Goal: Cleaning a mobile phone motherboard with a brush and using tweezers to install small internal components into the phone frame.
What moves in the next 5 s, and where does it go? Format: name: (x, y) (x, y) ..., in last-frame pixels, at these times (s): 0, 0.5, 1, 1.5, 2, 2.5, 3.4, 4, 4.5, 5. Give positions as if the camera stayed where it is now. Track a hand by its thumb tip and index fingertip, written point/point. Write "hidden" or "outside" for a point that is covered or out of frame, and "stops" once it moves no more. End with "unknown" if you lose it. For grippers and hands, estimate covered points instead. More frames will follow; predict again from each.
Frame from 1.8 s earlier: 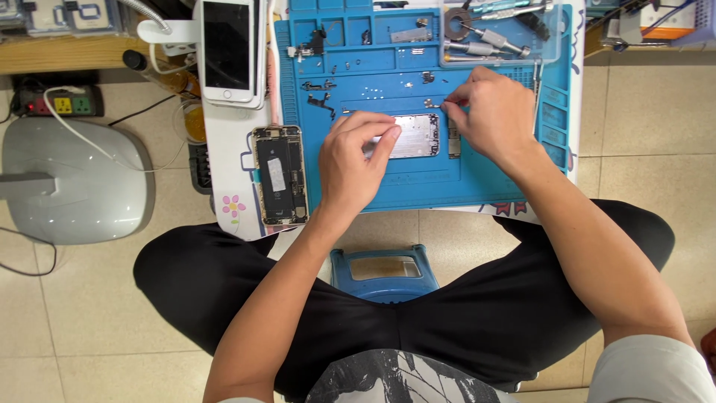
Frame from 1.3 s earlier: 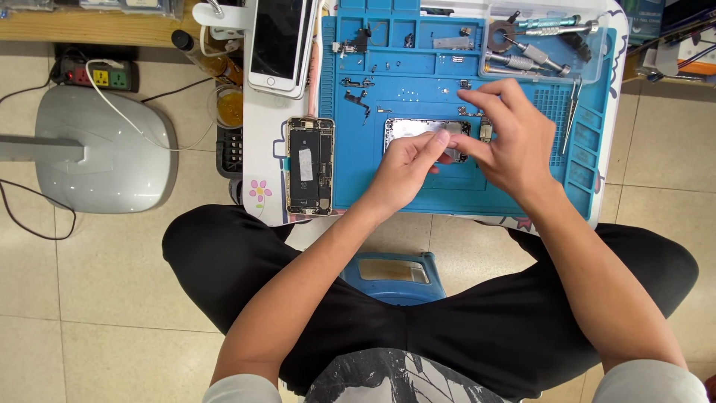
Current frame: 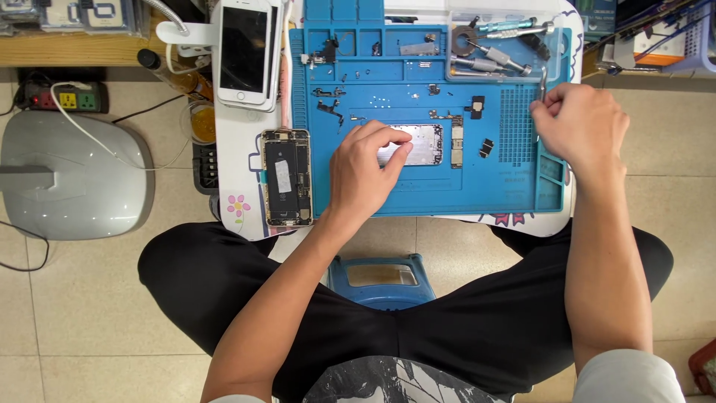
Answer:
curved metal tweezers: (543, 98) (416, 82) (363, 75) (392, 84) (429, 133) (440, 135) (443, 131) (470, 120) (487, 108) (447, 130)
silver phone frame: (405, 146) (405, 146) (405, 146) (405, 146) (405, 146) (405, 146) (405, 146) (403, 144) (414, 129) (398, 168)
left hand: (405, 146)/(406, 142) (406, 152)/(406, 147) (409, 155)/(407, 150) (378, 118)/(367, 96) (389, 122)/(396, 114) (397, 125)/(402, 118) (404, 133)/(408, 126) (407, 168)/(414, 138) (421, 151)/(429, 110) (401, 149)/(375, 102)
right hand: (542, 104)/(549, 111) (420, 88)/(414, 74) (378, 74)/(370, 65) (405, 85)/(399, 76) (438, 133)/(427, 125) (444, 135)/(435, 135) (449, 133)/(437, 133) (478, 121)/(463, 121) (493, 110)/(478, 109) (451, 129)/(441, 129)

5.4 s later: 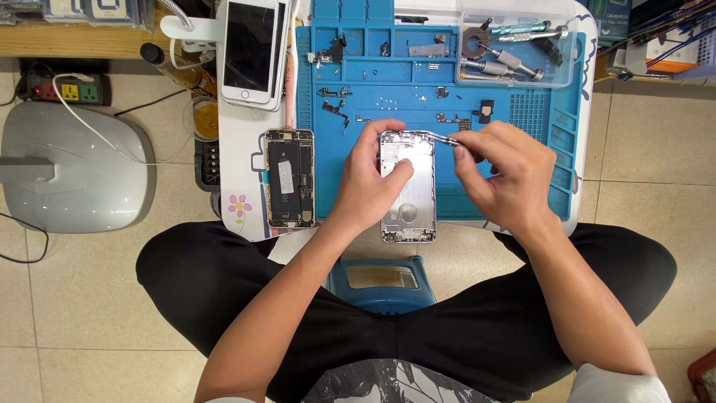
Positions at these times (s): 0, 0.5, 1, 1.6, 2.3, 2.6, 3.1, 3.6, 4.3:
curved metal tweezers: (453, 142) (448, 151) (447, 152) (446, 154) (447, 159) (445, 161) (455, 159) stops
left hand: (404, 167)/(404, 126) (401, 150)/(414, 139) (397, 147)/(411, 140) (399, 145)/(411, 139) (402, 152)/(411, 144) (400, 152)/(409, 146) (402, 148)/(412, 141) (405, 149)/(414, 143) (405, 154)/(421, 145)
right hand: (460, 140)/(449, 140) (456, 146)/(447, 147) (458, 150)/(446, 150) (457, 152)/(447, 155) stops

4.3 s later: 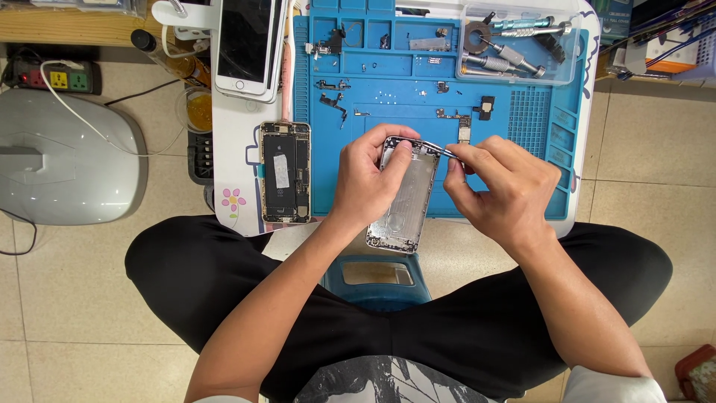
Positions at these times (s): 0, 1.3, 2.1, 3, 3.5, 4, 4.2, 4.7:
curved metal tweezers: (452, 156) (464, 128) (492, 106) (480, 108) (487, 111) (468, 111) (454, 116) (421, 95)
silver phone frame: (402, 195) (407, 148) (400, 144) (393, 147) stops
black charging port flex cable: (328, 43) hidden hidden hidden (330, 39) (351, 24) (352, 43) (293, 99)
left hand: (406, 149)/(422, 141) (423, 174)/(406, 117) (402, 168)/(414, 152) (335, 33)/(332, 30) (303, 38)/(307, 46) (350, 43)/(351, 13) (366, 64)/(359, 44) (327, 105)/(323, 92)
right hand: (458, 154)/(448, 152) (445, 127)/(442, 149) (486, 103)/(474, 102) (471, 110)/(469, 105) (475, 111)/(472, 104) (458, 113)/(461, 101) (443, 117)/(445, 111) (410, 93)/(410, 88)

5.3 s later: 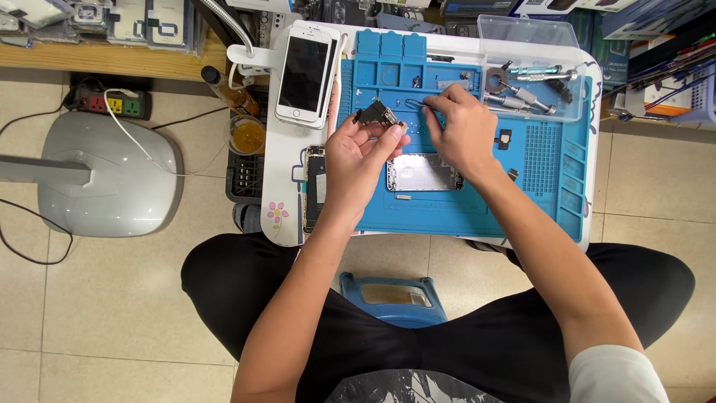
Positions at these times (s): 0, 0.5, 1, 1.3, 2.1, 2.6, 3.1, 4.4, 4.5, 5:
curved metal tweezers: (433, 109) (432, 105) (434, 104) (432, 104) (437, 105) (500, 146) (511, 163) (507, 160) stops
black charging port flex cable: (377, 114) (377, 108) (376, 105) (376, 105) (381, 102) (426, 127) (458, 136) stops
left hand: (399, 129)/(390, 118) (399, 123)/(388, 108) (399, 122)/(389, 107) (401, 123)/(390, 108) (394, 118)/(351, 84) (438, 147)/(437, 138) (459, 159)/(451, 138) stops
right hand: (427, 108)/(425, 105) (431, 108)/(431, 104) (434, 107)/(432, 104) (432, 108)/(431, 105) (437, 105)/(436, 104) (495, 141)/(487, 139) (505, 159)/(496, 155) (507, 156)/(494, 151) stops

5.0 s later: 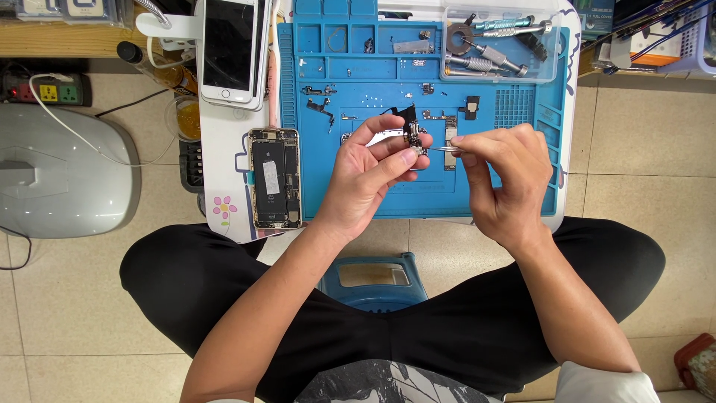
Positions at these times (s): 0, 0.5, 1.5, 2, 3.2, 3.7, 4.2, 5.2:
curved metal tweezers: (461, 150) (460, 149) (458, 150) (457, 151) (457, 154) (461, 157) (441, 171) (441, 170)
right hand: (467, 143)/(450, 143) (465, 143)/(449, 143) (462, 144)/(445, 141) (462, 144)/(445, 141) (459, 146)/(445, 145) (457, 155)/(447, 144) (431, 168)/(430, 154) (434, 169)/(431, 153)

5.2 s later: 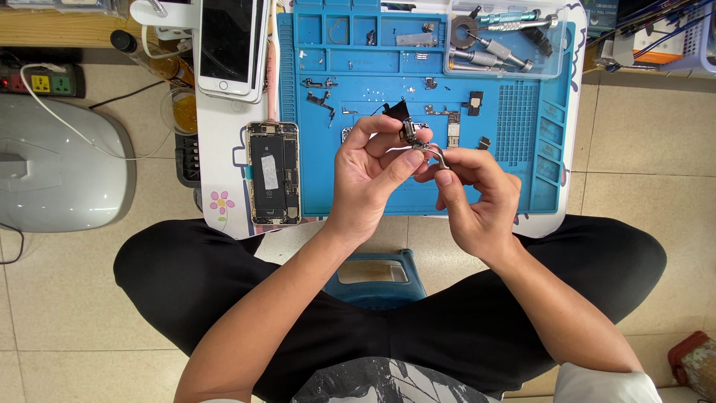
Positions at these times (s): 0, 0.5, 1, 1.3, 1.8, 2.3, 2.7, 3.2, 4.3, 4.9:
curved metal tweezers: (445, 168) (445, 167) (444, 167) (446, 166) (446, 167) (446, 167) (449, 166) (455, 168) (459, 161) (464, 167)
right hand: (438, 167)/(435, 151) (436, 166)/(433, 152) (437, 166)/(434, 152) (439, 167)/(437, 153) (437, 165)/(435, 153) (439, 165)/(436, 153) (439, 163)/(438, 151) (446, 161)/(442, 152) (456, 156)/(451, 148) (449, 161)/(446, 149)

